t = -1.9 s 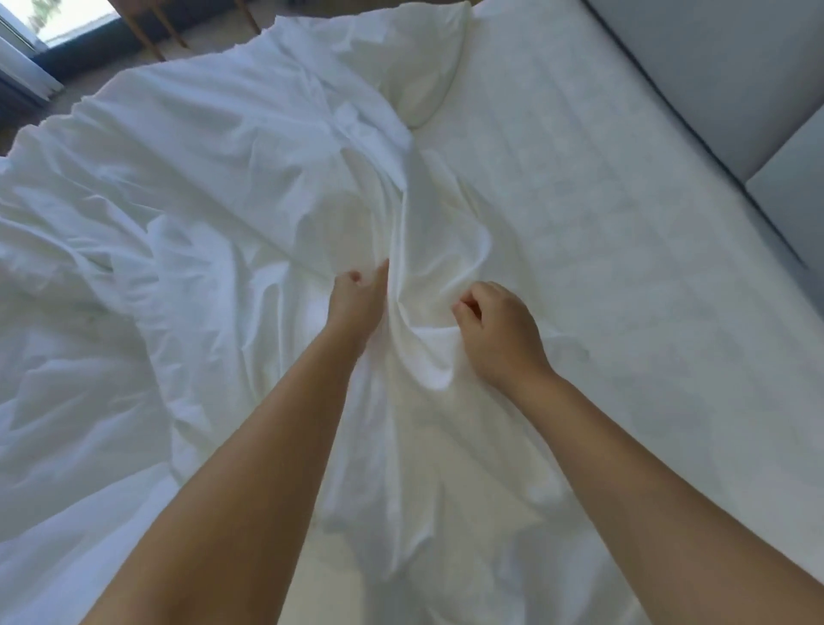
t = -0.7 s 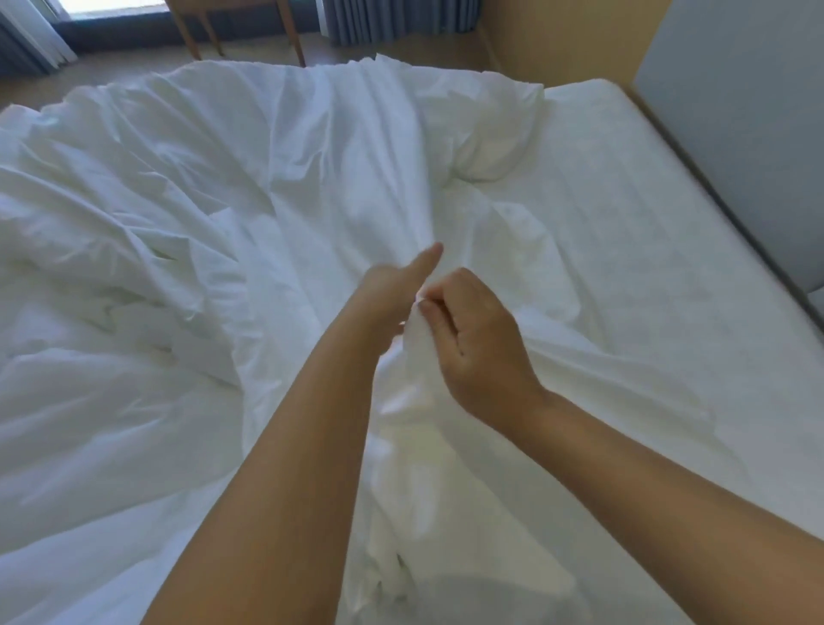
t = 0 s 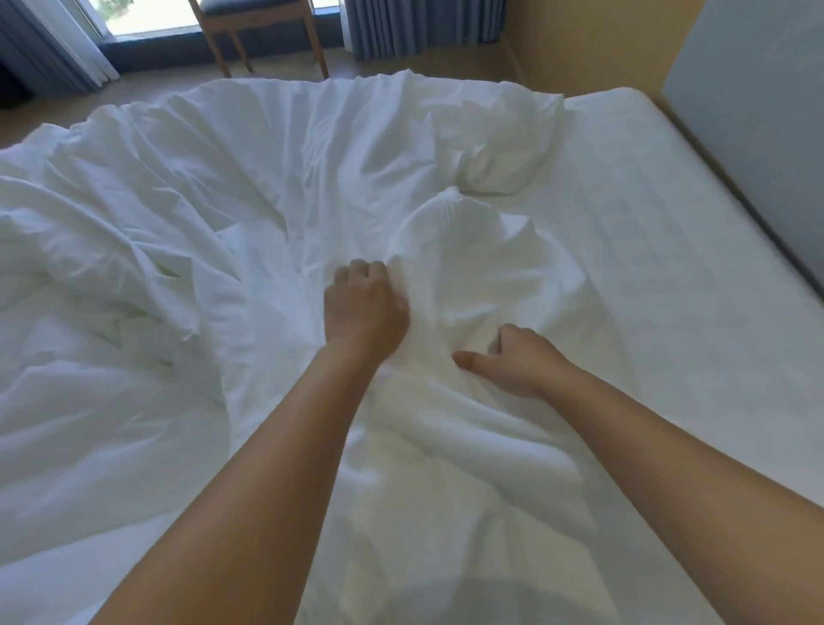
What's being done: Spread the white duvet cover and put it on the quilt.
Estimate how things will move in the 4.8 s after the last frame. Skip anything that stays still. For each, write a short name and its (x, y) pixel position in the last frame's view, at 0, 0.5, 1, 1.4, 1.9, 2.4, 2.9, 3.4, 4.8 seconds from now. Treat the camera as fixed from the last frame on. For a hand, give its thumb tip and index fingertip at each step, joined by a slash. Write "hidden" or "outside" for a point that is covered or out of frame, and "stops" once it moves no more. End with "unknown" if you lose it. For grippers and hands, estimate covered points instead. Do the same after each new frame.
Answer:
white duvet cover: (373, 283) (460, 239) (513, 280) (629, 267) (641, 313) (589, 290) (638, 350) (604, 451) outside
left hand: (390, 290)/(372, 278) (586, 115)/(575, 142) (668, 315)/(602, 354) (757, 288)/(781, 297) (738, 361)/(728, 383) (632, 313)/(604, 308) (733, 525)/(722, 556) outside outside
right hand: (449, 352)/(493, 353) (708, 243)/(696, 252) (658, 351)/(648, 363) outside (801, 501)/(772, 488) (705, 557)/(695, 534) (805, 608)/(793, 577) outside outside

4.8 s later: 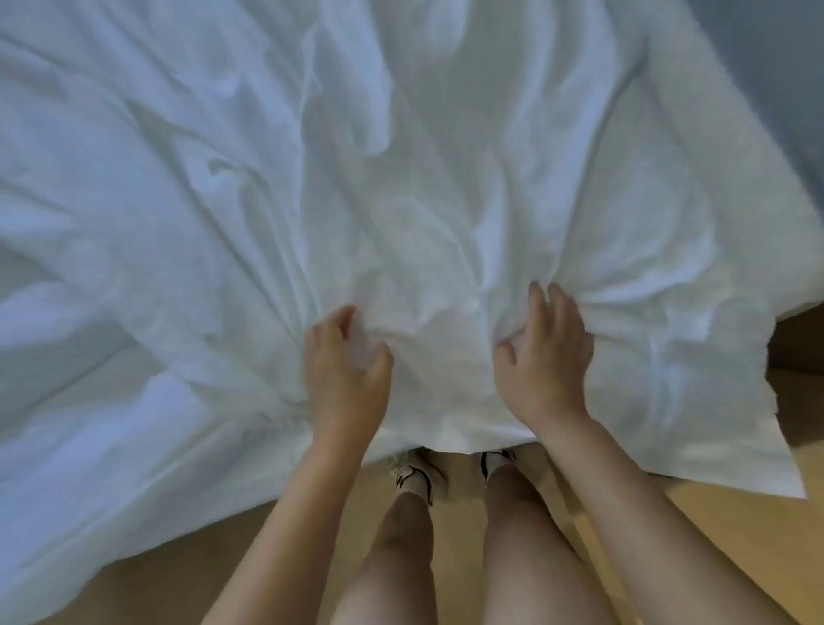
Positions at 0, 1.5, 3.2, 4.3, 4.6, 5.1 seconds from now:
white duvet cover: (412, 193) (281, 203) (234, 241) outside outside outside
left hand: (383, 339)/(347, 308) (301, 350)/(286, 319) (104, 459)/(108, 453) (21, 585)/(24, 580) outside outside
right hand: (509, 345)/(533, 291) (375, 348)/(364, 273) (431, 328)/(423, 311) (172, 465)/(161, 428) (91, 545)/(30, 504) (14, 518)/outside

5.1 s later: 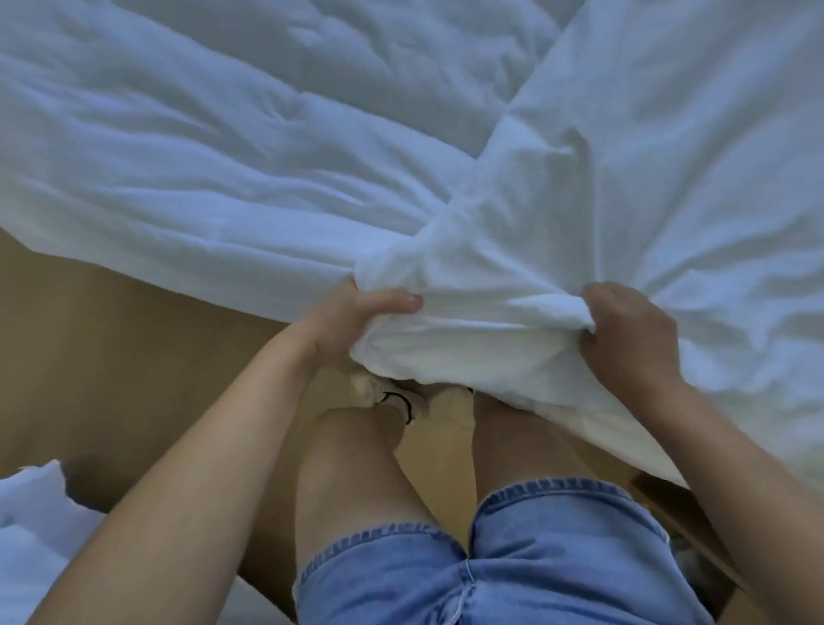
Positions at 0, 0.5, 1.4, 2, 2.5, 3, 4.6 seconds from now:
white duvet cover: (657, 180) (450, 140) (285, 8) (193, 31) (140, 11) (137, 40) outside
left hand: (422, 308)/(434, 284) (127, 230)/(185, 210) outside outside/(84, 6) outside outside/(28, 95) outside
right hand: (607, 337)/(595, 320) (493, 367)/(500, 322) (335, 264)/(329, 223) (172, 186)/(195, 183) (97, 133)/(119, 79) (57, 136)/(107, 135) (177, 59)/(225, 66)

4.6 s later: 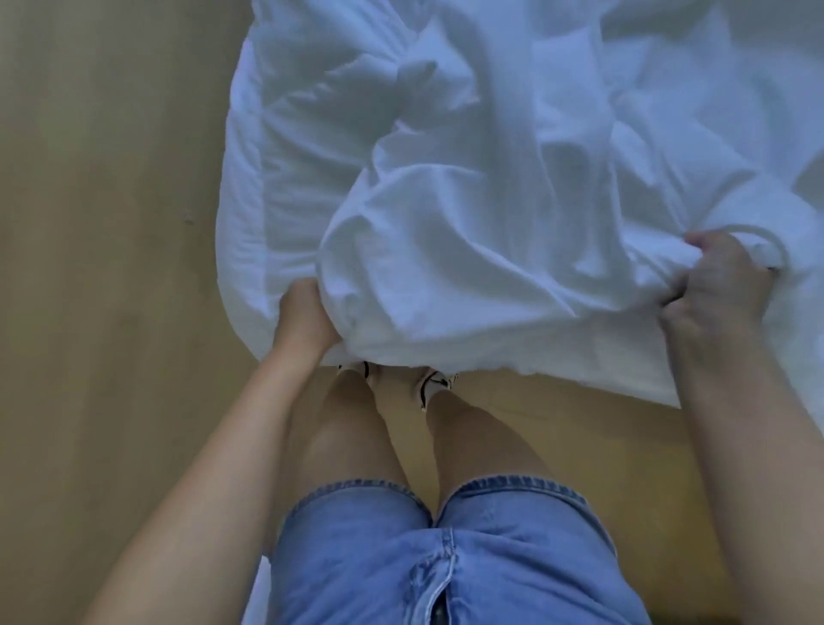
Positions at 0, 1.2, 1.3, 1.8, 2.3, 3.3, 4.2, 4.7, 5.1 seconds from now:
white duvet cover: (592, 155) (442, 160) (428, 153) (465, 82) outside outside outside outside outside
white padded quilt: (303, 142) (303, 142) (303, 142) (303, 142) (303, 142) (303, 142) (303, 142) outside outside
left hand: (346, 294)/(345, 308) (231, 214)/(243, 207) (225, 149)/(263, 154) outside/(338, 44) outside outside outside outside outside
right hand: (663, 237)/(692, 231) (450, 227)/(442, 235) (366, 207)/(359, 226) (242, 83)/(233, 65) (317, 46)/(321, 38) outside outside outside outside

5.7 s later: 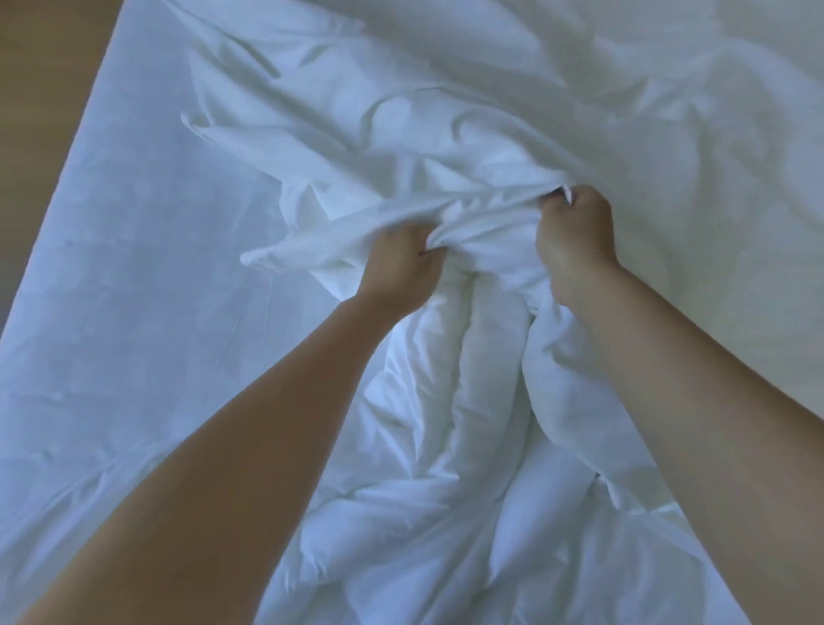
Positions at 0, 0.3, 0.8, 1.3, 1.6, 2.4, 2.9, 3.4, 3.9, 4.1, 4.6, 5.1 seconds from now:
white duvet cover: (592, 167) (501, 241) (454, 294) (442, 395) (466, 460) (397, 77) stops
left hand: (437, 245)/(441, 267) (278, 422)/(285, 424) (234, 405)/(271, 404) outside outside outside outside outside outside outside outside outside
right hand: (556, 189)/(545, 200) (363, 378)/(368, 386) (371, 416)/(374, 375) (323, 613)/(335, 590) outside outside outside outside outside outside outside outside

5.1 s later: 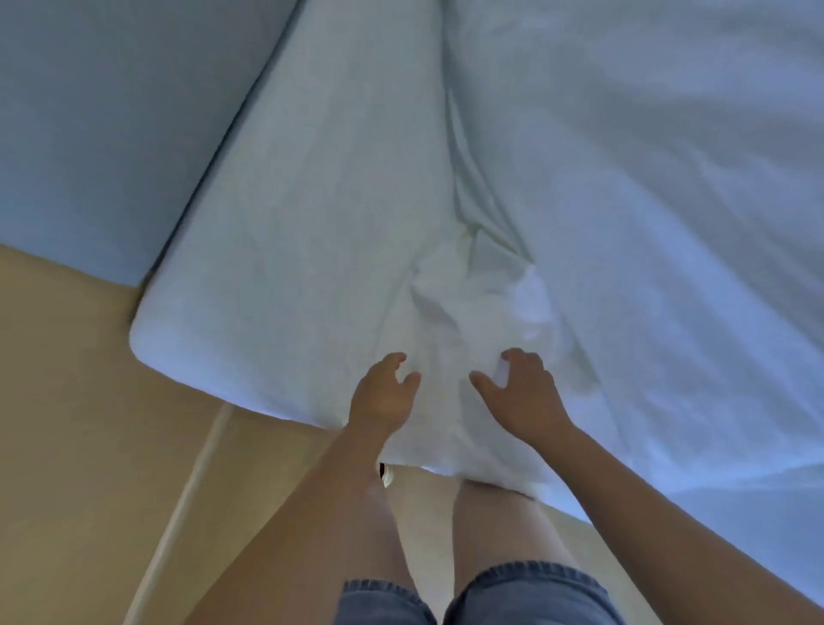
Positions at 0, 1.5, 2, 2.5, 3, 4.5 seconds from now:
white duvet cover: (644, 245) (471, 291) (462, 290) (527, 283) (513, 201) (431, 237)
left hand: (416, 371)/(398, 352) (197, 327)/(182, 323) (175, 296)/(170, 298) (287, 220)/(279, 223) (158, 148)/(191, 126) (290, 372)/(276, 372)
right hand: (471, 370)/(500, 354) (217, 297)/(239, 320) (234, 301)/(222, 319) (265, 215)/(305, 209) (214, 77)/(210, 78) (277, 345)/(291, 331)

